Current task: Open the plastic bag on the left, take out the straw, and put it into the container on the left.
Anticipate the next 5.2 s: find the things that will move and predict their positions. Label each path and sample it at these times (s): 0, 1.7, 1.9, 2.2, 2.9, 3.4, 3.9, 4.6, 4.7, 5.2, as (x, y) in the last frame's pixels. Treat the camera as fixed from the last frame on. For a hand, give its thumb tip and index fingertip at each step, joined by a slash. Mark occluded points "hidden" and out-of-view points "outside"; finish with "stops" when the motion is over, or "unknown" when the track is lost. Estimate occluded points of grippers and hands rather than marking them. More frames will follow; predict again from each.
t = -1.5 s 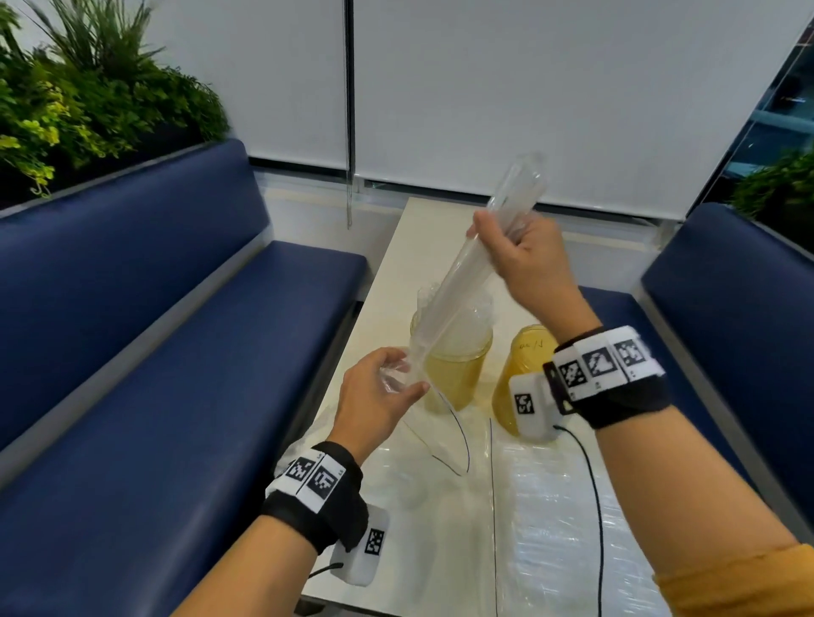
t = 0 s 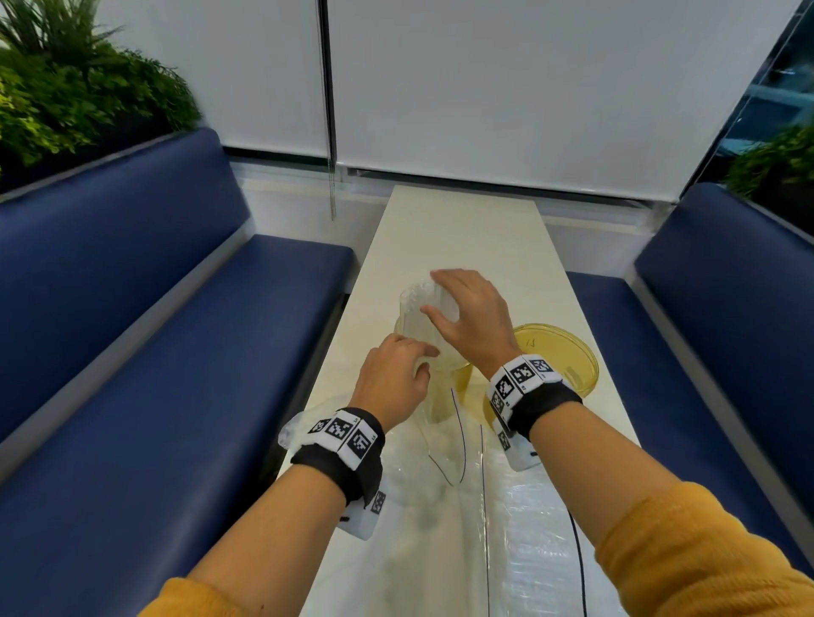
clear zip bag: (407, 471) (410, 526) (412, 526) (400, 501) (422, 492) (412, 506) (410, 490) (397, 492) stops
bundle of clear wrapped straws: hidden hidden hidden (438, 462) (535, 285) (447, 265) (446, 300) (440, 292) stops
left hand: (425, 361)/(437, 347) (400, 456)/(468, 395) (399, 465)/(464, 415) (396, 447)/(438, 392) (457, 389)/(455, 408) (416, 373)/(430, 347) (405, 359)/(421, 356) (458, 247)/(455, 230) (456, 240)/(455, 223) (457, 228)/(453, 214)
right hand: (425, 309)/(437, 272) (431, 462)/(445, 440) (410, 481)/(407, 458) (466, 471)/(456, 450) (478, 301)/(483, 282) (412, 276)/(424, 266) (426, 307)/(449, 291) (408, 319)/(439, 290) (407, 338)/(444, 292) (416, 355)/(447, 330)

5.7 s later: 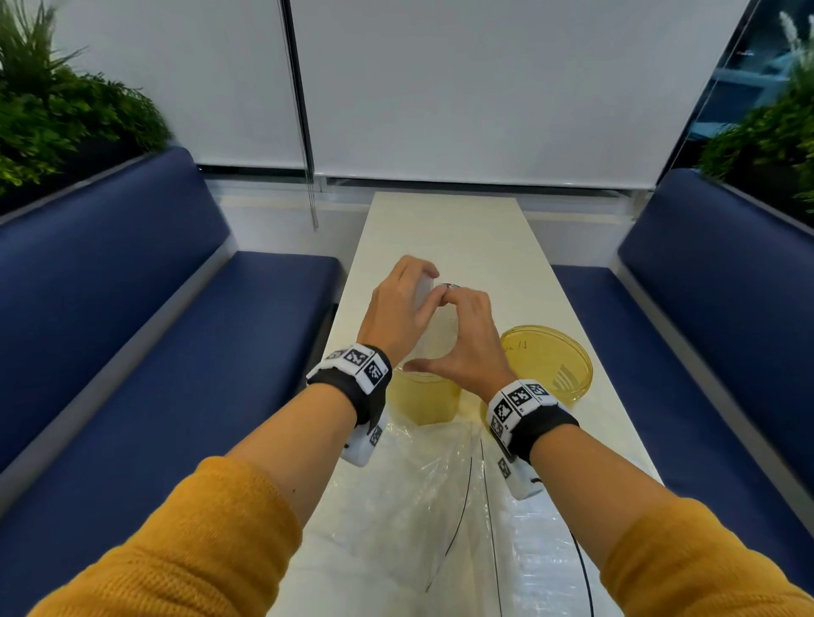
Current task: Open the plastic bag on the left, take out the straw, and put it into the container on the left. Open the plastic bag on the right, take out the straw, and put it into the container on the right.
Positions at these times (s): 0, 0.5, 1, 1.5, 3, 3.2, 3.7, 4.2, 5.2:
clear zip bag with purple seal: (544, 547) (544, 547) (544, 547) (544, 547) (531, 465) (534, 482) (582, 529) (559, 517) (564, 519)
bundle of clear wrapped straws: (435, 331) (429, 341) (429, 360) (429, 360) hidden hidden hidden hidden hidden
left hand: (441, 284)/(435, 274) (420, 282)/(428, 267) (417, 313)/(417, 288) (390, 310)/(393, 286) (480, 429)/(477, 453) (524, 427)/(521, 451) (587, 430)/(589, 462) (579, 449)/(568, 472) (505, 407)/(535, 417)
right hand: (404, 362)/(437, 301) (428, 303)/(438, 264) (423, 309)/(421, 289) (469, 313)/(469, 306) (605, 462)/(591, 467) (562, 478)/(582, 473) (588, 411)/(603, 455) (592, 430)/(603, 474) (701, 458)/(686, 460)

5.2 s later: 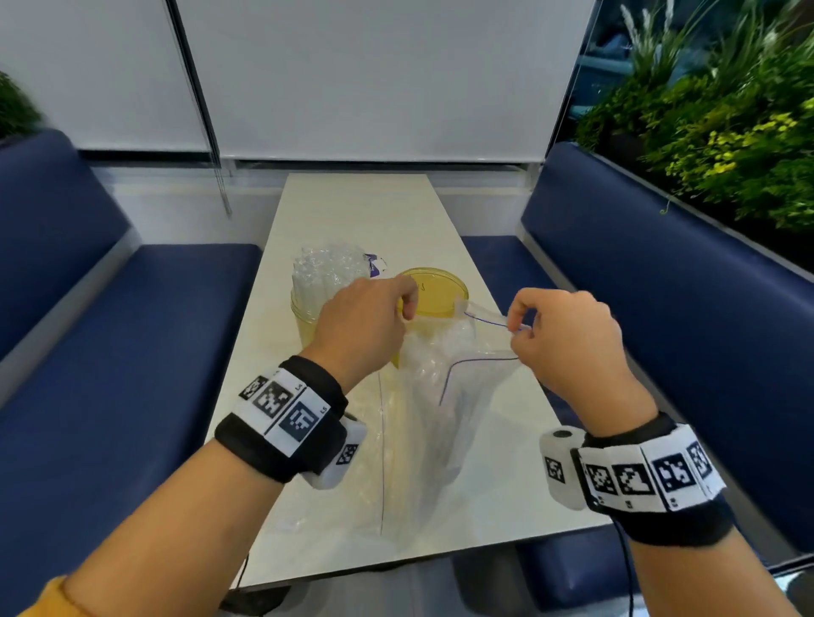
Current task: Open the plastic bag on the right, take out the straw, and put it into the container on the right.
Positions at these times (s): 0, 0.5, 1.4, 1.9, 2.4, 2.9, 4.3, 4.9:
clear zip bag with purple seal: (445, 407) (461, 405) (459, 397) (452, 409) (440, 414) (431, 416) (419, 395) (426, 413)
bundle of white wrapped straws: hidden hidden hidden (440, 377) (411, 317) (407, 293) (426, 288) (426, 288)
left hand: (386, 319)/(407, 321) (402, 341)/(439, 301) (406, 334)/(427, 309) (460, 345)/(437, 309) (442, 315)/(436, 309) (444, 335)/(431, 322) (374, 342)/(382, 320) (373, 341)/(396, 313)
right hand: (527, 332)/(514, 333) (547, 346)/(549, 340) (459, 365)/(461, 354) (441, 331)/(448, 329) (374, 289)/(395, 237) (385, 275)/(408, 300) (401, 221)/(414, 235) (403, 384)/(407, 361)

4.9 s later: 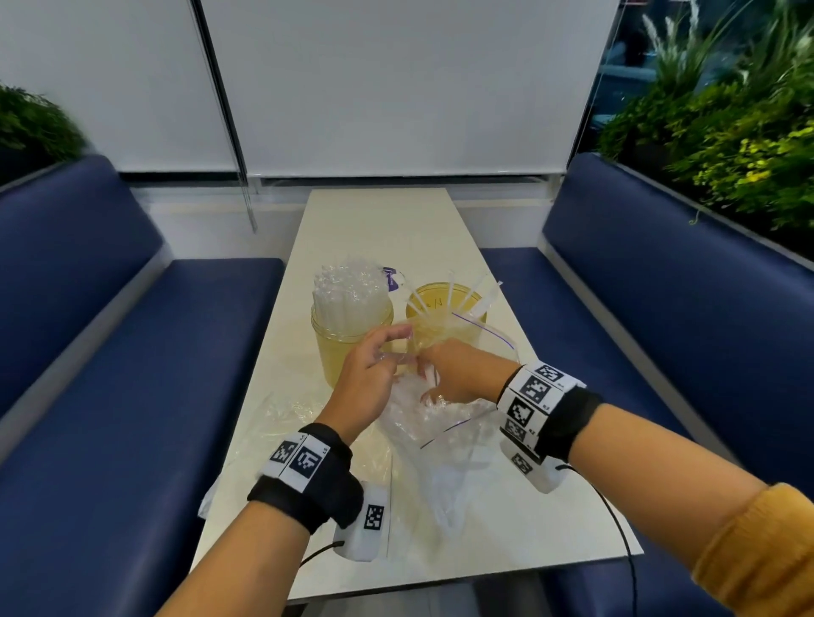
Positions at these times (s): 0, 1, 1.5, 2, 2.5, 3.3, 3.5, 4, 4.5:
bundle of white wrapped straws: hidden (416, 348) (395, 317) (413, 224) (446, 254) (450, 298) stops
left hand: (389, 358)/(413, 331) (450, 382)/(423, 339) (419, 340)/(430, 333) (451, 365)/(422, 358) (404, 355)/(398, 354) (397, 355)/(406, 334) (392, 347)/(415, 326) (395, 350)/(416, 319) (420, 334)/(421, 326)
right hand: (420, 401)/(424, 378) (393, 317)/(404, 315) (365, 347)/(391, 323) (387, 202)/(399, 233) (426, 250)/(430, 255) (429, 245)/(431, 251) (412, 298)/(422, 317) (423, 430)/(396, 381) (412, 369)/(404, 350)

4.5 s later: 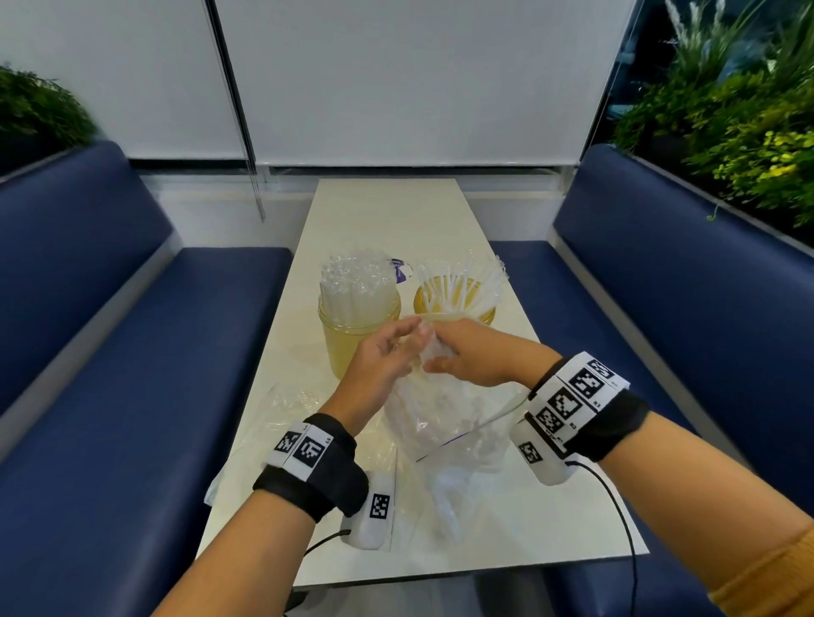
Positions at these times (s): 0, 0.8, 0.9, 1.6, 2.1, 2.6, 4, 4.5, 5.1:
clear zip bag with purple seal: (448, 430) (449, 436) (448, 435) (447, 433) (430, 431) (436, 422) (444, 429) (454, 424) (446, 420)
bundle of white wrapped straws: (435, 369) (412, 315) (412, 315) (507, 146) (450, 262) (445, 285) (453, 295) hidden hidden
bundle of white wrapped straws: hidden hidden hidden hidden hidden hidden hidden (437, 347) (414, 284)
left hand: (428, 328)/(429, 320) (436, 339)/(434, 319) (438, 343)/(435, 323) (440, 370)/(416, 333) (407, 350)/(395, 327) (416, 337)/(405, 319) (394, 340)/(420, 314) (455, 372)/(427, 323) (436, 331)/(432, 315)
right hand: (420, 363)/(411, 344) (371, 330)/(397, 318) (380, 313)/(396, 321) (489, 81)/(489, 103) (432, 243)/(435, 257) (429, 251)/(449, 233) (422, 414)/(402, 377) (421, 321)/(425, 318) (389, 282)/(391, 290)

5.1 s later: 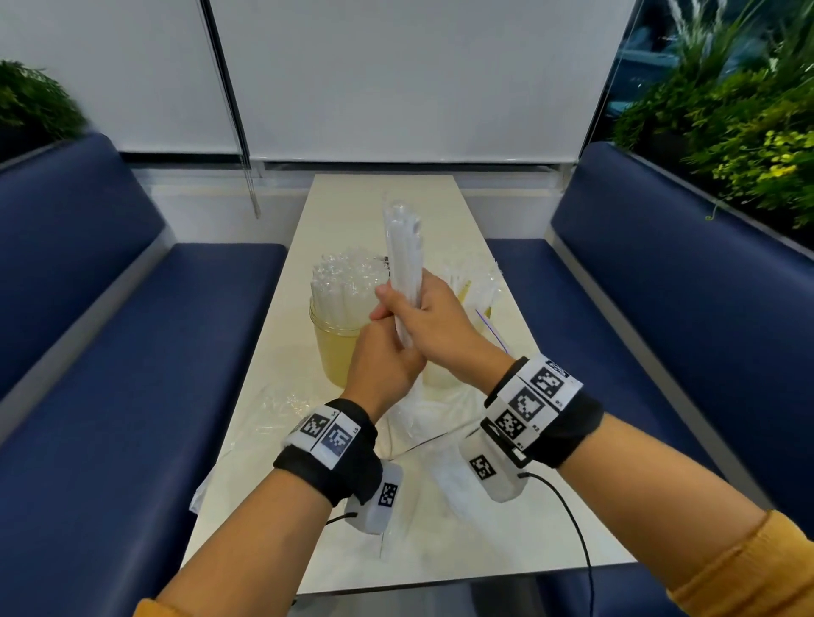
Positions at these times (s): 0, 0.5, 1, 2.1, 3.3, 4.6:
clear zip bag with purple seal: (439, 426) (442, 431) (428, 432) (421, 426) (418, 421) (410, 415)
bundle of white wrapped straws: (407, 286) (500, 151) (506, 147) (436, 255) (430, 285) (440, 285)
left hand: (429, 335)/(425, 318) (424, 345)/(415, 331) (397, 355)/(394, 338) (396, 334)/(394, 321) (392, 320)/(395, 314) (386, 320)/(391, 316)
right hand: (380, 285)/(383, 292) (484, 119)/(484, 126) (498, 112)/(496, 117) (441, 257)/(450, 239) (428, 263)/(444, 281) (422, 237)/(435, 249)

